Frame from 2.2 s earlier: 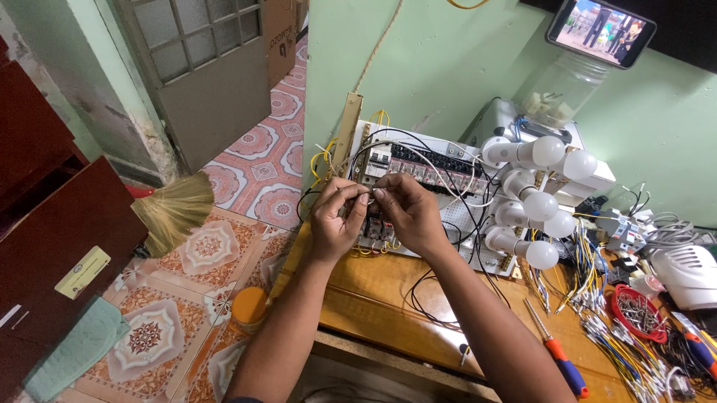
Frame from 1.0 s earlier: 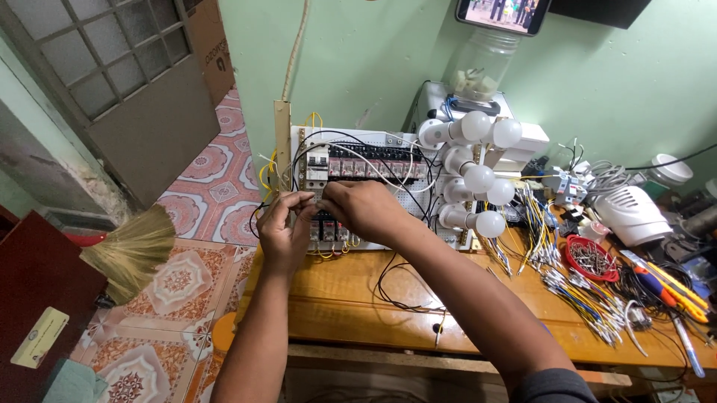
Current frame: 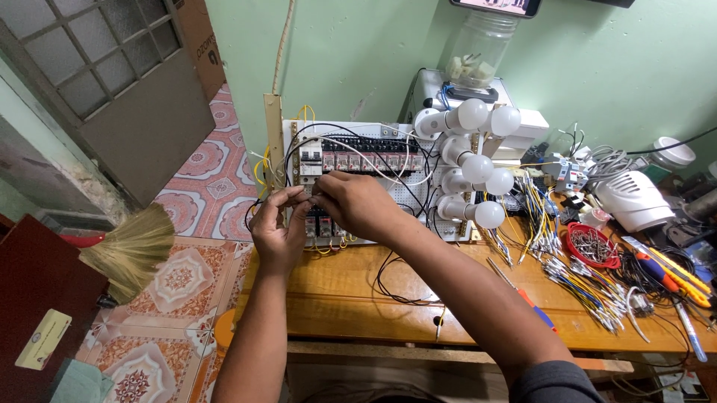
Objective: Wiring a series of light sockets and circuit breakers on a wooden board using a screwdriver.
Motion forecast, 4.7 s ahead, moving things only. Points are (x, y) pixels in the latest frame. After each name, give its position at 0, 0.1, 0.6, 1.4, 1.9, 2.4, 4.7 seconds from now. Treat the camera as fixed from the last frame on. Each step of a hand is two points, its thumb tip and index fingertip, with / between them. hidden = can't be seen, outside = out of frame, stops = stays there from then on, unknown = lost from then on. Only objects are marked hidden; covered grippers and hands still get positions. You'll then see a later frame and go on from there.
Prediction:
thin black wire: (248, 212) (247, 211) (248, 211) (246, 211) (242, 214) (241, 214) (223, 178)
left hand: (304, 199)/(297, 189) (306, 200)/(297, 190) (309, 202)/(297, 188) (310, 197)/(301, 187) (306, 197)/(303, 189) (310, 198)/(305, 191) (188, 217)/(192, 221)

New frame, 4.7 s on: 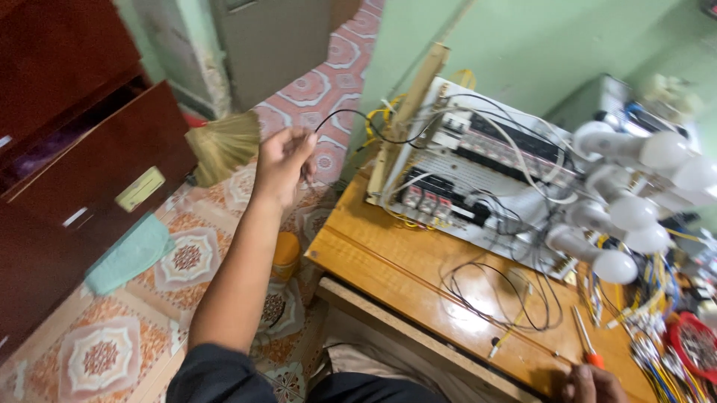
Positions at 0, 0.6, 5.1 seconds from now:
thin black wire: (358, 114) (458, 344) (412, 216)
left hand: (315, 139)/(314, 144) (452, 284)/(448, 273) (371, 222)/(370, 220)

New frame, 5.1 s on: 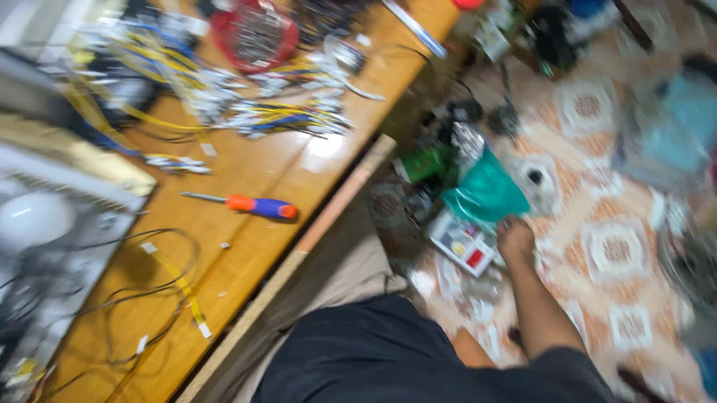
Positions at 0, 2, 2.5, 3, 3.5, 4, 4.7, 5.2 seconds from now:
thin black wire: (101, 308) outside outside outside outside outside outside outside
small white wire sleeve: hidden hidden hidden (407, 145) outside (44, 391) (53, 383) (72, 378)
left hand: (85, 390)/(86, 384) outside outside outside outside/(48, 402) outside outside (66, 396)/(79, 385)

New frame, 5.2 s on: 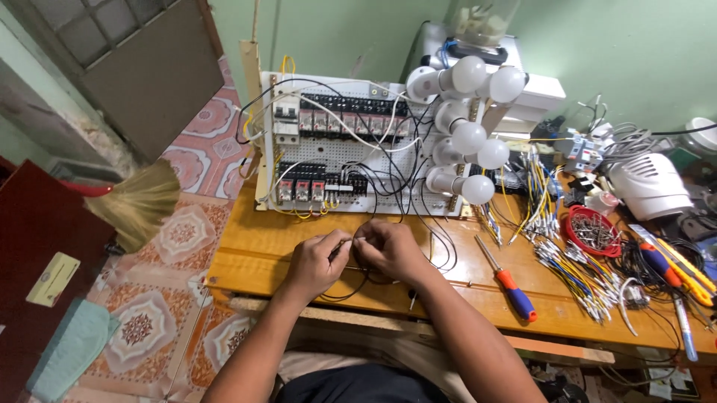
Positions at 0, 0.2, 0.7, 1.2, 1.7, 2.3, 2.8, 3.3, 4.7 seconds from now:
small white wire sleeve: (358, 240) (358, 240) (354, 234) (353, 236) (353, 235) (354, 236) (353, 239) (342, 229) (327, 227)
left hand: (349, 243)/(352, 245) (349, 244)/(352, 245) (344, 237)/(346, 239) (352, 241)/(353, 245) (348, 238)/(349, 238) (346, 235)/(348, 237) (345, 236)/(347, 239) (334, 233)/(339, 220) (325, 238)/(319, 259)
right hand: (356, 243)/(357, 241) (358, 242)/(359, 245) (358, 232)/(358, 233) (355, 232)/(363, 248) (355, 236)/(358, 245) (363, 229)/(364, 244) (358, 232)/(361, 249) stops

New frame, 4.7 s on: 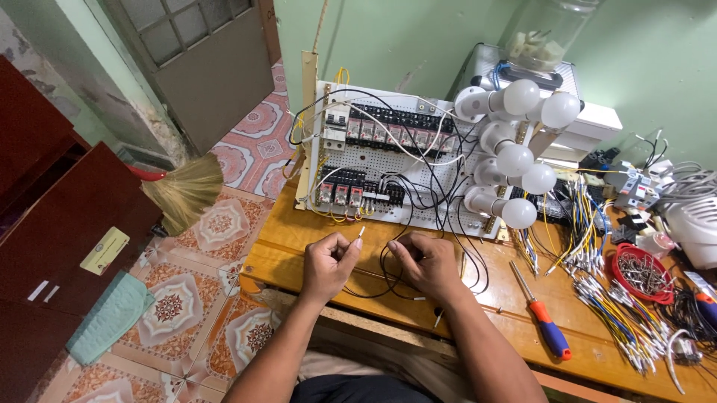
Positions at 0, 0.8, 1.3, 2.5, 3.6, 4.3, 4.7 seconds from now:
long black wire: (401, 123) (401, 123) (394, 148) (457, 299) (462, 299) (466, 302) (424, 360)
white wire: (400, 146) (400, 146) (412, 180) (446, 291) (446, 291) (446, 292) (421, 282)
left hand: (360, 242)/(351, 262) (360, 241)/(357, 257) (361, 245)/(358, 259) (347, 232)/(355, 235) (351, 233)/(358, 237) (350, 233)/(356, 237) (357, 239)/(354, 248)
right hand: (393, 244)/(396, 251) (411, 242)/(411, 248) (407, 200)/(419, 191) (474, 238)/(478, 240) (485, 223)/(482, 240) (493, 230)/(488, 250) (423, 336)/(417, 309)

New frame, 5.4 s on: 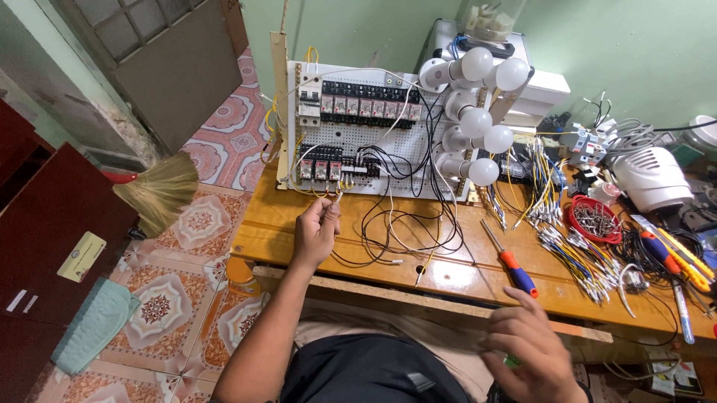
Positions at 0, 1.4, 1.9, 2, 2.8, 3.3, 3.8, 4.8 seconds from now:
thin black wire: (356, 264) (349, 249) stops
long black wire: (479, 272) (514, 269) (493, 262) (496, 261) (467, 283) (467, 283) (467, 283) hidden
long white wire: (410, 90) (400, 58) (435, 201) (409, 109) (382, 148) (379, 171) (371, 193) (370, 168)
left hand: (336, 207)/(338, 219) (318, 46)/(327, 36) (355, 276)/(403, 264) (377, 233)/(403, 216) (294, 202)/(298, 199) (314, 266)/(324, 257) (331, 170)/(338, 165) (291, 96)/(292, 94)
right hand: (477, 348)/(479, 352) (531, 312)/(529, 307) (504, 310)/(503, 301) (507, 310)/(503, 304) (506, 314)/(504, 306) (439, 237)/(442, 209) (384, 198)/(388, 192) (399, 196)/(402, 191)

